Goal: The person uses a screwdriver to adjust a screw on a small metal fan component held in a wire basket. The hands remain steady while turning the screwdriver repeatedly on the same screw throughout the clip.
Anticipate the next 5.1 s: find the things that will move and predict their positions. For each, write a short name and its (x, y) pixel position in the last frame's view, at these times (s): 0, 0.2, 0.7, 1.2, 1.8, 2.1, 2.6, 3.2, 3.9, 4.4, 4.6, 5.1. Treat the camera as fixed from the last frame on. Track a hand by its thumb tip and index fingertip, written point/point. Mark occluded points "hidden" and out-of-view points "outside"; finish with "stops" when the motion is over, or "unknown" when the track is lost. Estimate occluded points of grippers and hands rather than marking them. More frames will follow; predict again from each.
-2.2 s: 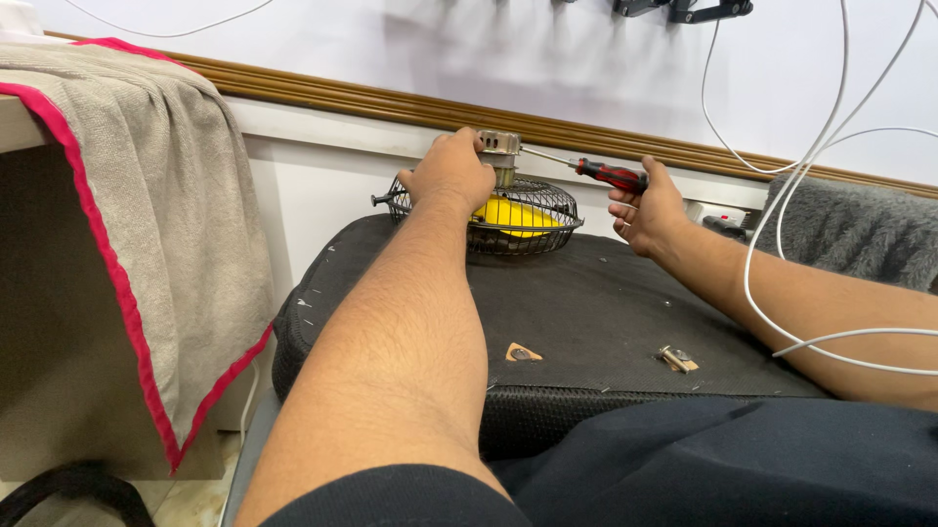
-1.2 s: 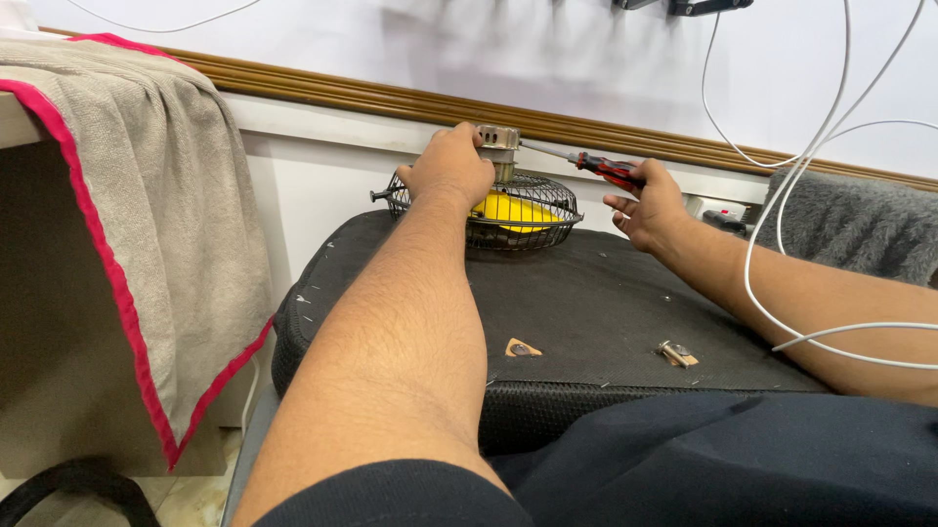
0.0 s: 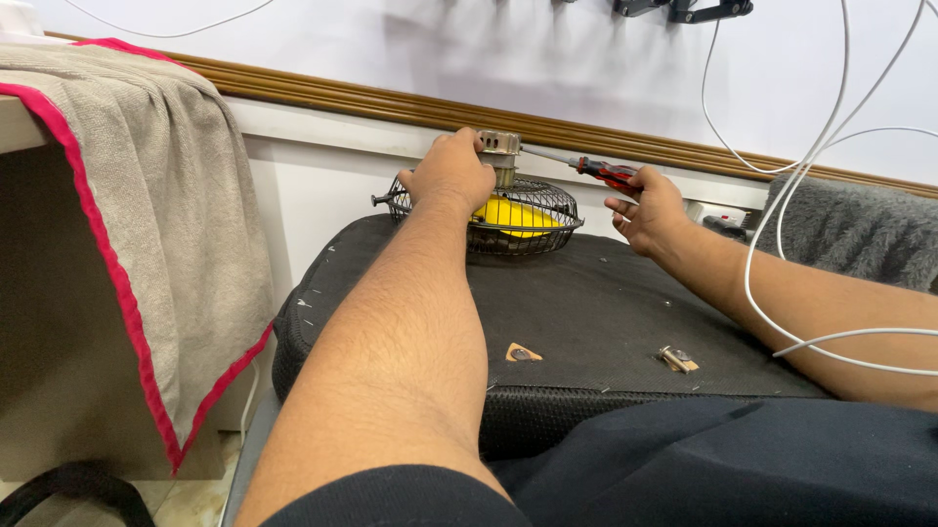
right hand: (634, 174)/(629, 178) (644, 158)/(627, 180) (639, 171)/(629, 181) (633, 175)/(626, 176) (639, 160)/(627, 177) (633, 173)/(626, 175) (633, 174)/(623, 177) (649, 159)/(630, 185) (641, 161)/(625, 190) (647, 156)/(624, 181) (636, 166)/(627, 178) (637, 169)/(628, 178)

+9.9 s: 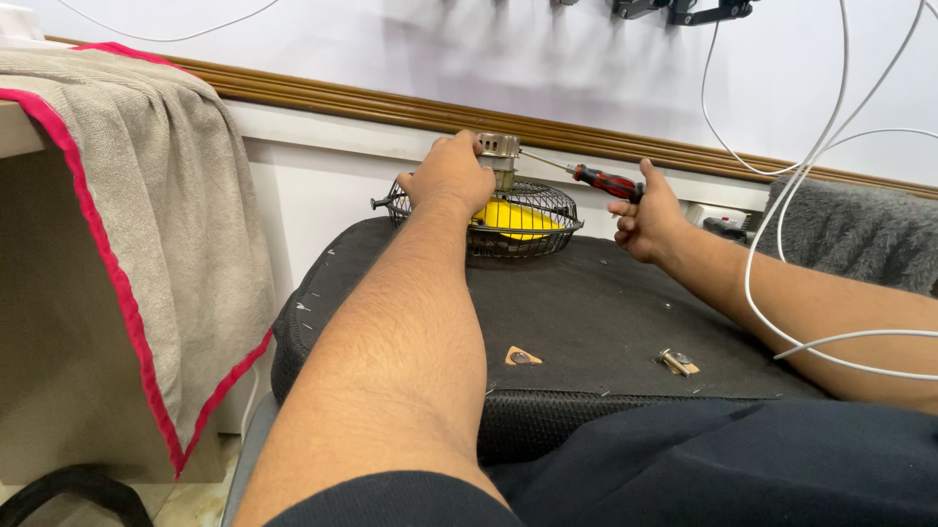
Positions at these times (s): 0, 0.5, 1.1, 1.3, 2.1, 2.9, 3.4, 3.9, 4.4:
right hand: (646, 165)/(623, 188) (639, 171)/(621, 188) (642, 168)/(616, 185) (639, 174)/(624, 177) (635, 180)/(620, 184) (634, 168)/(623, 183) (635, 162)/(622, 181) (646, 160)/(620, 187) (643, 171)/(617, 183)

